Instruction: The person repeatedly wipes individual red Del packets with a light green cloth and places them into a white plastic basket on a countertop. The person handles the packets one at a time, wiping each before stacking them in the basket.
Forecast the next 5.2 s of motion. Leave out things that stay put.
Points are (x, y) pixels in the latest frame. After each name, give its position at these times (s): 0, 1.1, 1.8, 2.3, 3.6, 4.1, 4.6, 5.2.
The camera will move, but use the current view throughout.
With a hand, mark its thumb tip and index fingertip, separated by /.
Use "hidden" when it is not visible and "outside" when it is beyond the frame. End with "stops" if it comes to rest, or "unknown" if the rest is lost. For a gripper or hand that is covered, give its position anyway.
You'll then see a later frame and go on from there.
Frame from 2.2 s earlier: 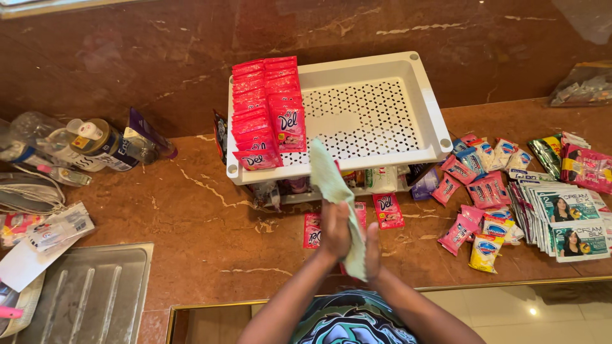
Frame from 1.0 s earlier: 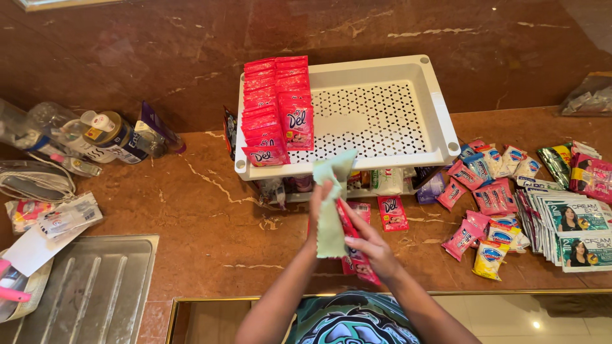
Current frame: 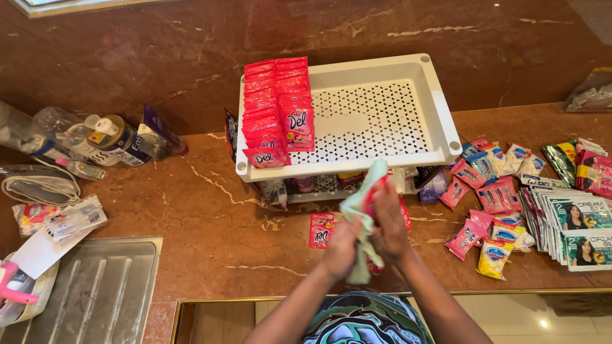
light green cloth: (361, 218) (373, 231) (373, 221) (382, 233) (374, 235) (380, 244) (375, 234) (363, 228)
red Del packet: (376, 196) (365, 168) (365, 175) (365, 180) (356, 179) (371, 176) (370, 175) (366, 173)
left hand: (360, 213)/(378, 216) (368, 223)/(360, 175) (360, 199)/(352, 167) (374, 233)/(360, 187) (371, 220)/(353, 181) (389, 243)/(376, 198) (381, 235)/(383, 197) (383, 239)/(369, 192)
right hand: (369, 225)/(376, 190) (387, 208)/(371, 174) (371, 215)/(353, 195) (371, 214)/(366, 184) (365, 214)/(355, 186) (394, 203)/(372, 173) (394, 199)/(373, 166) (381, 203)/(369, 177)

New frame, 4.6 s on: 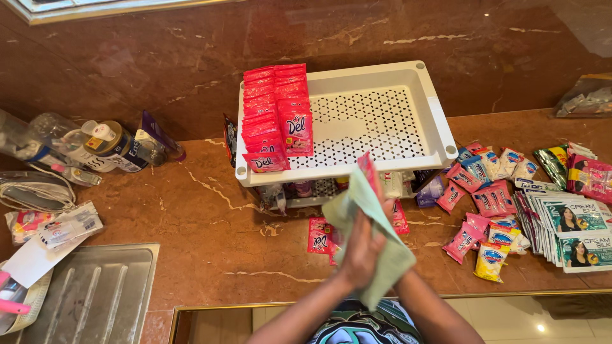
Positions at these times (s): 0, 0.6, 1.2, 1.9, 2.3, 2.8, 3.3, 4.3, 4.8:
light green cloth: (375, 234) (363, 229) (317, 207) (312, 233) (290, 240) (289, 239) (293, 237) (303, 222) (373, 201)
red Del packet: (369, 177) (365, 176) (358, 204) (319, 211) (311, 137) (296, 131) stops
red Del packet: (399, 219) (399, 219) (399, 219) (399, 219) (399, 219) (399, 219) (399, 219) (396, 210) (355, 169)
left hand: (381, 235)/(382, 198) (383, 239)/(369, 193) (295, 194)/(301, 190) (284, 202)/(303, 203) (279, 219)/(277, 220) (277, 222)/(275, 221) (288, 221)/(275, 217) (288, 211)/(280, 200) (376, 248)/(370, 208)
right hand: (393, 201)/(372, 168) (380, 204)/(368, 180) (367, 205)/(357, 202) (335, 209)/(334, 192) (315, 130)/(315, 116) (305, 153)/(320, 121) (306, 150)/(320, 114) (395, 216)/(396, 210) (390, 207)/(366, 203)

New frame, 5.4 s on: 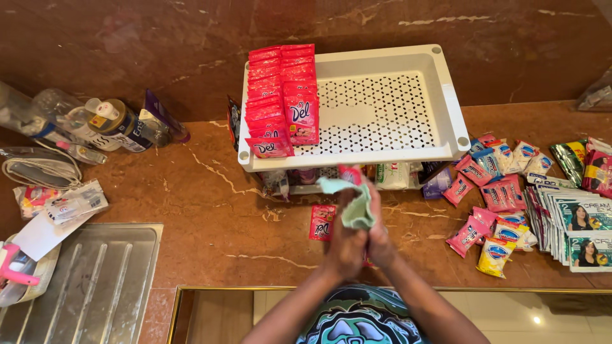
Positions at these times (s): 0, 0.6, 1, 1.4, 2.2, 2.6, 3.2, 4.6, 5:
light green cloth: (352, 201) (333, 178) (359, 199) (355, 196) (345, 189) (355, 194) (344, 187) (342, 176) (342, 184)
red Del packet: (350, 176) (356, 173) (360, 171) (363, 166) (357, 167) (353, 167) hidden (338, 231) (338, 231)
left hand: (359, 233)/(363, 202) (337, 200)/(342, 176) (365, 230)/(363, 191) (360, 228)/(365, 193) (337, 205)/(329, 168) (356, 226)/(350, 189) (354, 220)/(338, 183) (318, 195)/(347, 179) (317, 195)/(346, 175)
right hand: (378, 228)/(363, 177) (358, 252)/(340, 196) (384, 228)/(364, 178) (387, 222)/(361, 182) (358, 236)/(335, 196) (375, 220)/(354, 175) (362, 214)/(342, 195) (339, 254)/(340, 192) (341, 234)/(347, 174)

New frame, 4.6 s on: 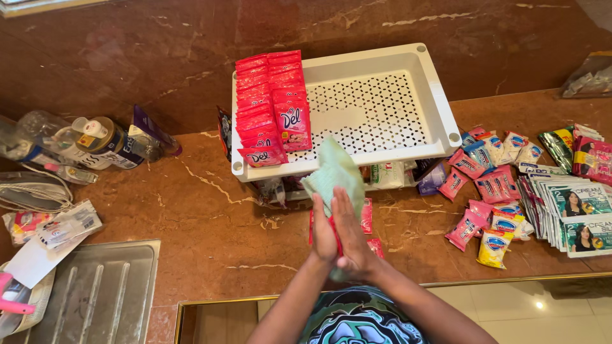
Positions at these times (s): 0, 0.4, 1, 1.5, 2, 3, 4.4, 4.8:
light green cloth: (336, 180) (337, 188) (337, 183) (331, 184) (315, 210) (332, 209) (273, 237) (277, 238)
red Del packet: (336, 235) (335, 235) (335, 235) (335, 236) (338, 207) (347, 183) (301, 140) (289, 131)
left hand: (313, 200)/(341, 182) (312, 201)/(339, 178) (307, 203)/(339, 184) (307, 203)/(340, 185) (332, 203)/(332, 191) (343, 224)/(352, 207) (259, 217)/(256, 212) (267, 215)/(263, 215)
right hand: (338, 258)/(335, 196) (339, 238)/(340, 177) (332, 258)/(328, 198) (335, 259)/(330, 199) (349, 217)/(365, 172) (365, 219)/(350, 174) (302, 143)/(310, 133) (283, 142)/(302, 107)

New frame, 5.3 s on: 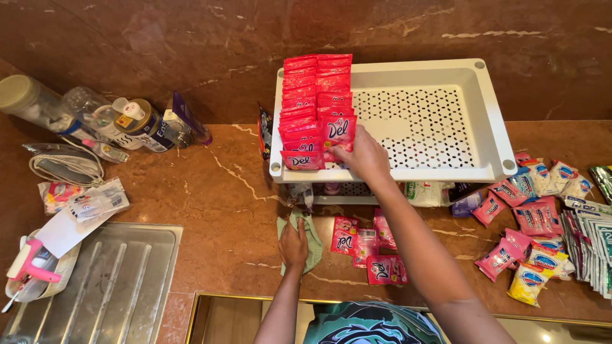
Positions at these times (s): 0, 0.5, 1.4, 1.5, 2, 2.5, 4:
light green cloth: (307, 243) (306, 243) (309, 244) (309, 241) (307, 238) (324, 239) (354, 207)
red Del packet: (384, 230) (384, 230) (384, 230) (384, 230) (384, 230) (386, 225) (372, 220)
left hand: (300, 219)/(293, 217) (300, 220)/(295, 218) (305, 220)/(296, 216) (309, 221)/(294, 212) (313, 227)/(292, 214) (310, 221)/(318, 221) (357, 238)/(368, 210)
right hand: (331, 148)/(352, 132) (329, 164)/(350, 119) (327, 149)/(353, 113) (329, 151)/(359, 112) (379, 173)/(389, 163) (388, 232)/(393, 205) (383, 260)/(374, 210)

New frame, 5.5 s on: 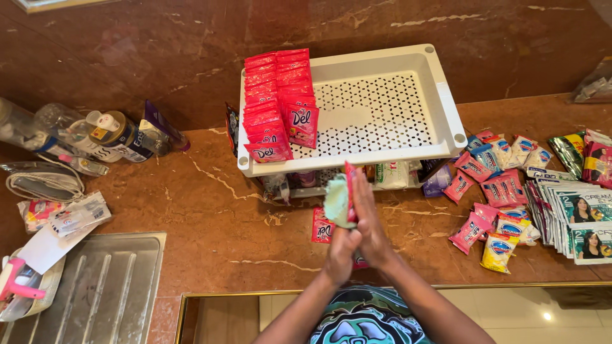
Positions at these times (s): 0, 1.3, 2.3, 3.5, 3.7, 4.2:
light green cloth: (338, 201) (332, 182) (333, 188) (357, 203) (339, 194) (343, 198)
red Del packet: (350, 191) (344, 228) (344, 225) (353, 177) (346, 230) (346, 232)
left hand: (354, 232)/(353, 194) (331, 195)/(337, 174) (328, 196)/(326, 171) (359, 230)/(349, 187) (331, 203)/(321, 171) (335, 209)/(318, 172)
right hand: (365, 226)/(354, 177) (353, 233)/(340, 209) (364, 239)/(344, 203) (374, 229)/(353, 180) (358, 249)/(343, 204) (359, 249)/(339, 201)

